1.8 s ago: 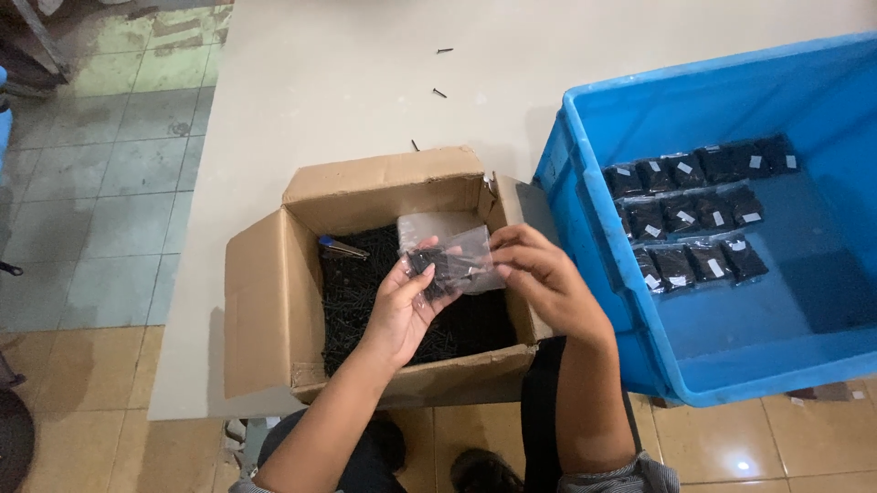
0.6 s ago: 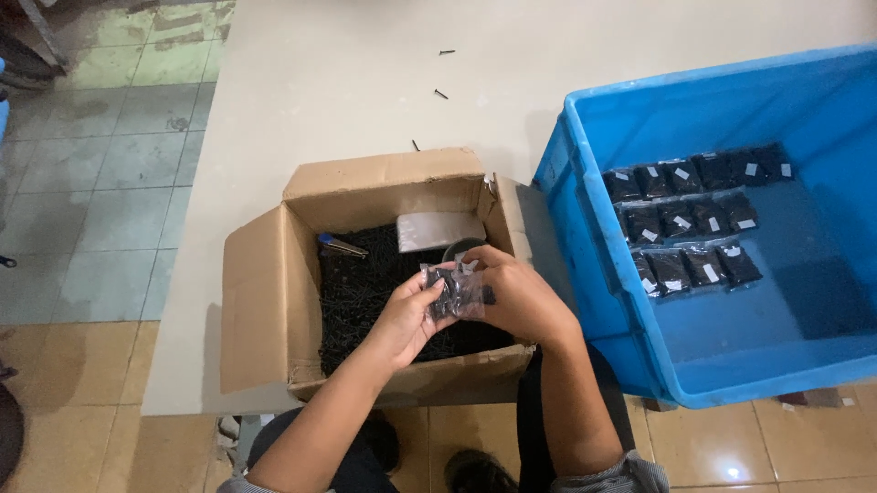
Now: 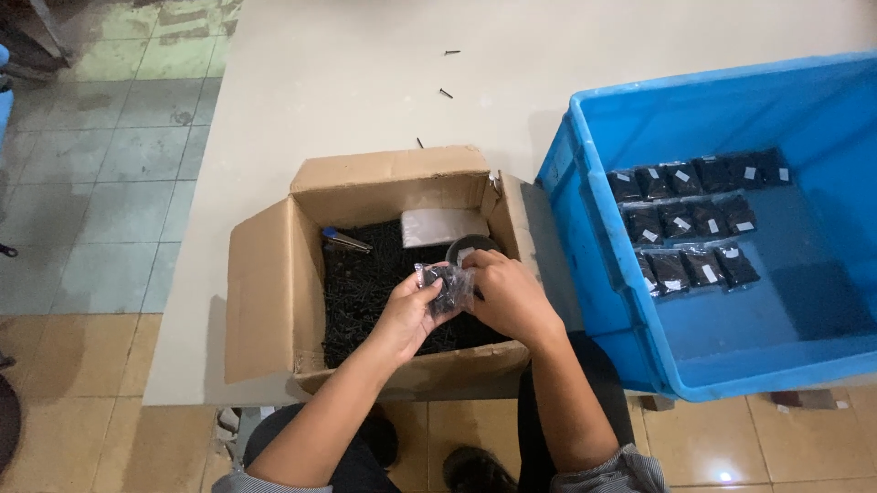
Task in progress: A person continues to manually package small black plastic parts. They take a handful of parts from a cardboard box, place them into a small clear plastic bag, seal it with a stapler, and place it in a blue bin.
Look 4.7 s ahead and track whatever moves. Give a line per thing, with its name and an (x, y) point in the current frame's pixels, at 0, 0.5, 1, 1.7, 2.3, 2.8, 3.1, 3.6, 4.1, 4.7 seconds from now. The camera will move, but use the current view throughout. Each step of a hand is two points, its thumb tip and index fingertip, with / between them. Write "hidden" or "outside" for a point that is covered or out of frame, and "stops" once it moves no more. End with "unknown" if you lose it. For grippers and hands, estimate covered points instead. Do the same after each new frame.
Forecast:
small clear plastic bag of black screws: (445, 286) (445, 283) (452, 277) (453, 280) (360, 280) (398, 359) (414, 358) (416, 358) (407, 354) (354, 362)
left hand: (440, 281)/(447, 265) (441, 273)/(449, 266) (442, 267)/(450, 264) (452, 276)/(454, 265) (347, 293)/(353, 280) (361, 358)/(393, 332) (365, 349)/(412, 338) (398, 337)/(417, 336) (383, 349)/(394, 346) (330, 379)/(341, 358)
right hand: (466, 296)/(475, 289) (455, 297)/(463, 304) (466, 290)/(476, 291) (465, 304)/(464, 307) (448, 272)/(450, 263) (414, 374)/(418, 363) (429, 362)/(438, 371) (428, 378)/(435, 386) (419, 364)/(416, 344) (402, 290)/(401, 284)

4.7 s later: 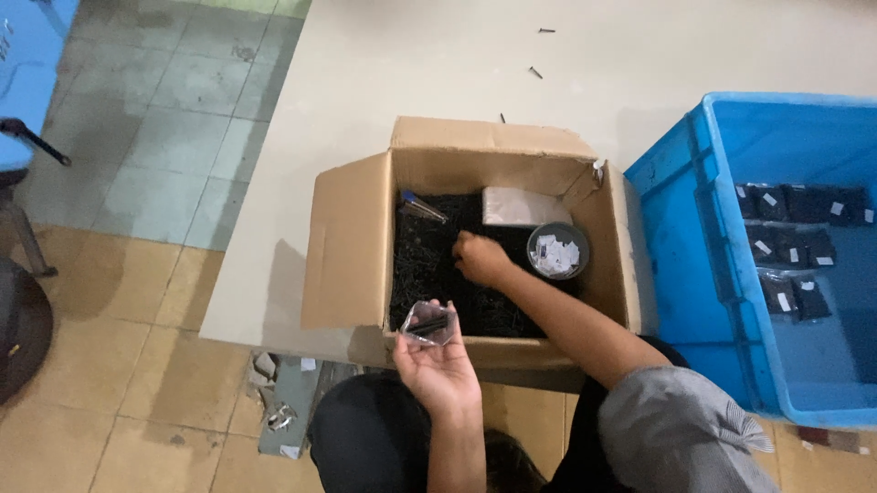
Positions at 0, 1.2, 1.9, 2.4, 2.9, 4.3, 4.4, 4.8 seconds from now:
small clear plastic bag of black screws: (428, 325) (411, 332) (473, 308) (484, 318) (504, 321) (455, 304) (456, 302) (464, 300)
left hand: (402, 336)/(415, 318) (380, 343)/(390, 322) (436, 318)/(449, 306) (445, 322)/(459, 315) (467, 319)/(484, 311) (421, 319)/(439, 305) (423, 317)/(440, 305) (430, 314)/(447, 303)
right hand: (459, 264)/(458, 257) (445, 275)/(445, 273) (543, 269)/(551, 275) (512, 323)/(515, 318) (531, 313)/(525, 319) (450, 273)/(452, 279) (449, 274)/(452, 279) (447, 278)/(445, 281)

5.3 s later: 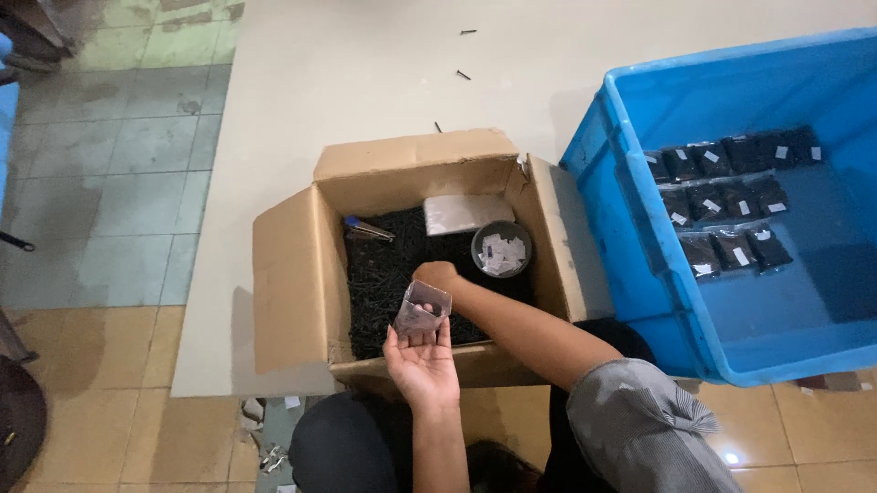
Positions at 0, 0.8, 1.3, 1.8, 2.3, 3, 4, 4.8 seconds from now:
small clear plastic bag of black screws: (422, 311) (441, 315) (464, 326) (470, 325) (468, 323) (391, 302) (406, 309) (415, 316)
left hand: (391, 330)/(405, 315) (403, 331)/(418, 319) (425, 326)/(443, 321) (435, 326)/(449, 322) (432, 325)/(448, 321) (370, 327)/(380, 319) (383, 335)/(397, 317) (384, 339)/(397, 324)
right hand: (421, 282)/(424, 286) (467, 311)/(466, 308) (487, 337)/(489, 333) (491, 314)/(491, 324) (477, 316)/(471, 318) (434, 262)/(443, 259) (428, 275)/(433, 279) (481, 281)/(490, 287)

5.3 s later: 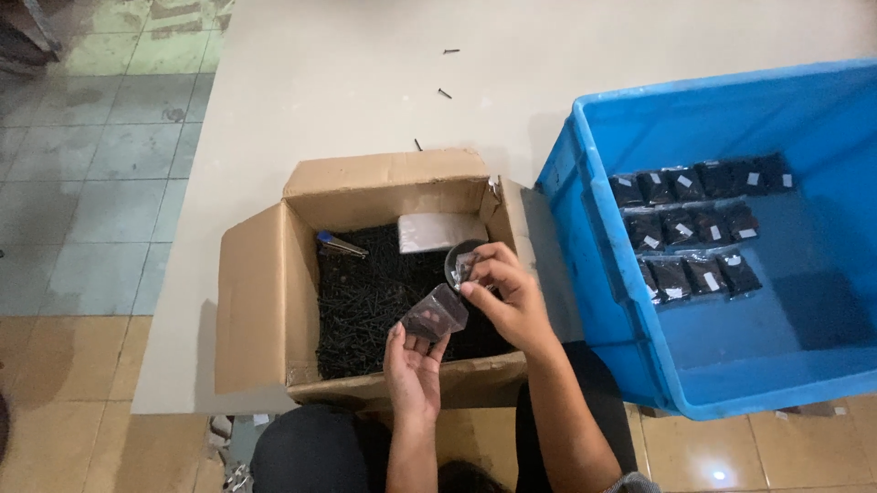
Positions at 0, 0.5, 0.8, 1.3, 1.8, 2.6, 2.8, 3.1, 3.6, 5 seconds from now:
small clear plastic bag of black screws: (434, 315) (433, 316) (457, 337) (437, 338) (412, 343) (433, 312) (436, 314) (448, 324) (454, 326) (455, 326)
small bunch of black screws: (466, 278) (480, 262) (445, 278) (456, 303) (475, 319) (486, 269) (470, 290) (483, 305) (490, 309) (491, 325)
left hand: (400, 329)/(412, 320) (398, 327)/(416, 315) (422, 325)/(437, 321) (413, 327)/(433, 320) (413, 334)/(448, 320) (394, 325)/(408, 314) (395, 325)/(408, 313) (403, 325)/(416, 310) (413, 323)/(426, 312) (414, 326)/(432, 316)
right hand: (463, 285)/(471, 287) (480, 260)/(486, 270) (442, 295)/(450, 298) (453, 310)/(450, 309) (462, 325)/(468, 329) (470, 286)/(484, 291) (466, 313)/(472, 311) (483, 328)/(488, 324) (491, 332)/(491, 331) (498, 330)/(509, 337)

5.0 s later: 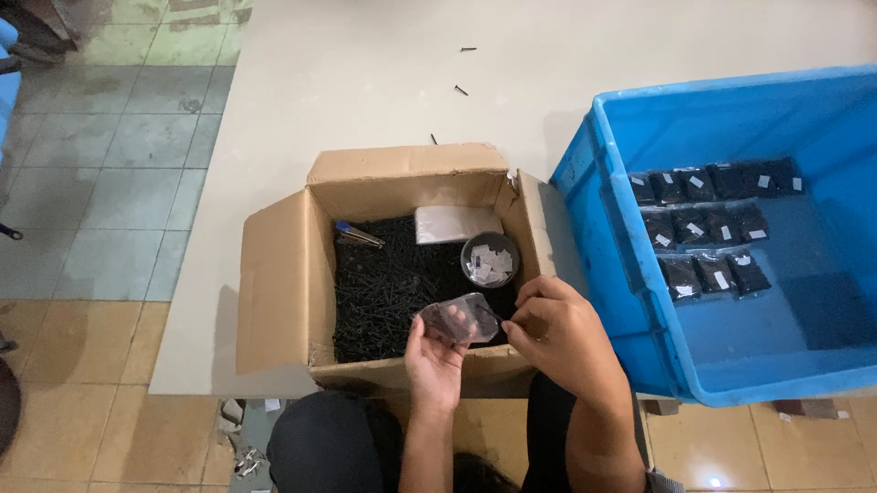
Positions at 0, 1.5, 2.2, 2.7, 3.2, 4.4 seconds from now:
left hand: (419, 319)/(437, 309) (454, 322)/(447, 300) (451, 320)/(443, 300) (455, 324)/(443, 300) (457, 322)/(444, 303) (438, 319)/(433, 311)
right hand: (504, 322)/(515, 329) (485, 344)/(486, 334) (490, 333)/(504, 322) (490, 339)/(497, 326) (475, 328)/(485, 333) (471, 330)/(478, 326)

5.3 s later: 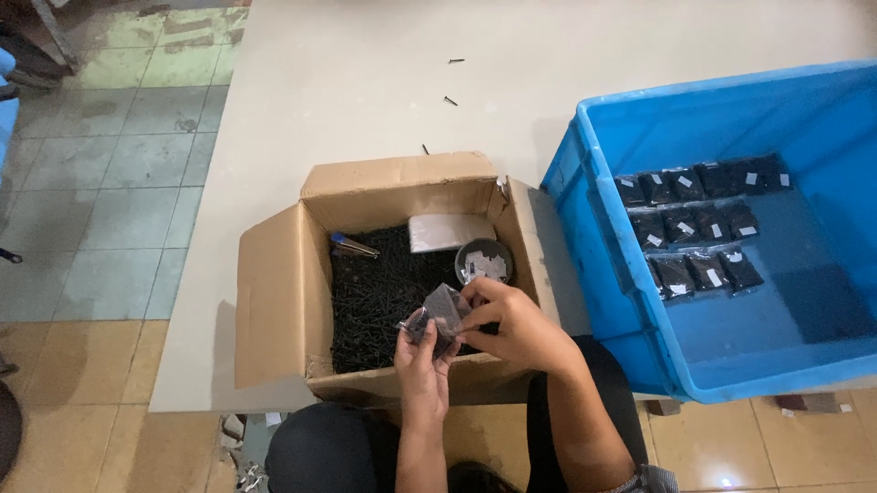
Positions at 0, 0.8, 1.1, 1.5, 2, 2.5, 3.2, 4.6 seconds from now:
small clear plastic bag of black screws: (434, 316) (432, 315) (433, 313) (431, 316) (429, 315) (439, 326) (431, 319) (374, 315)
left hand: (430, 326)/(424, 314) (425, 325)/(417, 312) (426, 325)/(419, 312) (427, 326)/(415, 312) (427, 326)/(413, 311) (434, 327)/(426, 308) (427, 327)/(412, 307) (341, 343)/(360, 328)
right hand: (459, 335)/(459, 337) (457, 333)/(462, 335) (456, 325)/(462, 327) (455, 346)/(459, 340) (455, 330)/(465, 335) (452, 358)/(458, 358) (468, 333)/(460, 340) (413, 277)/(425, 275)

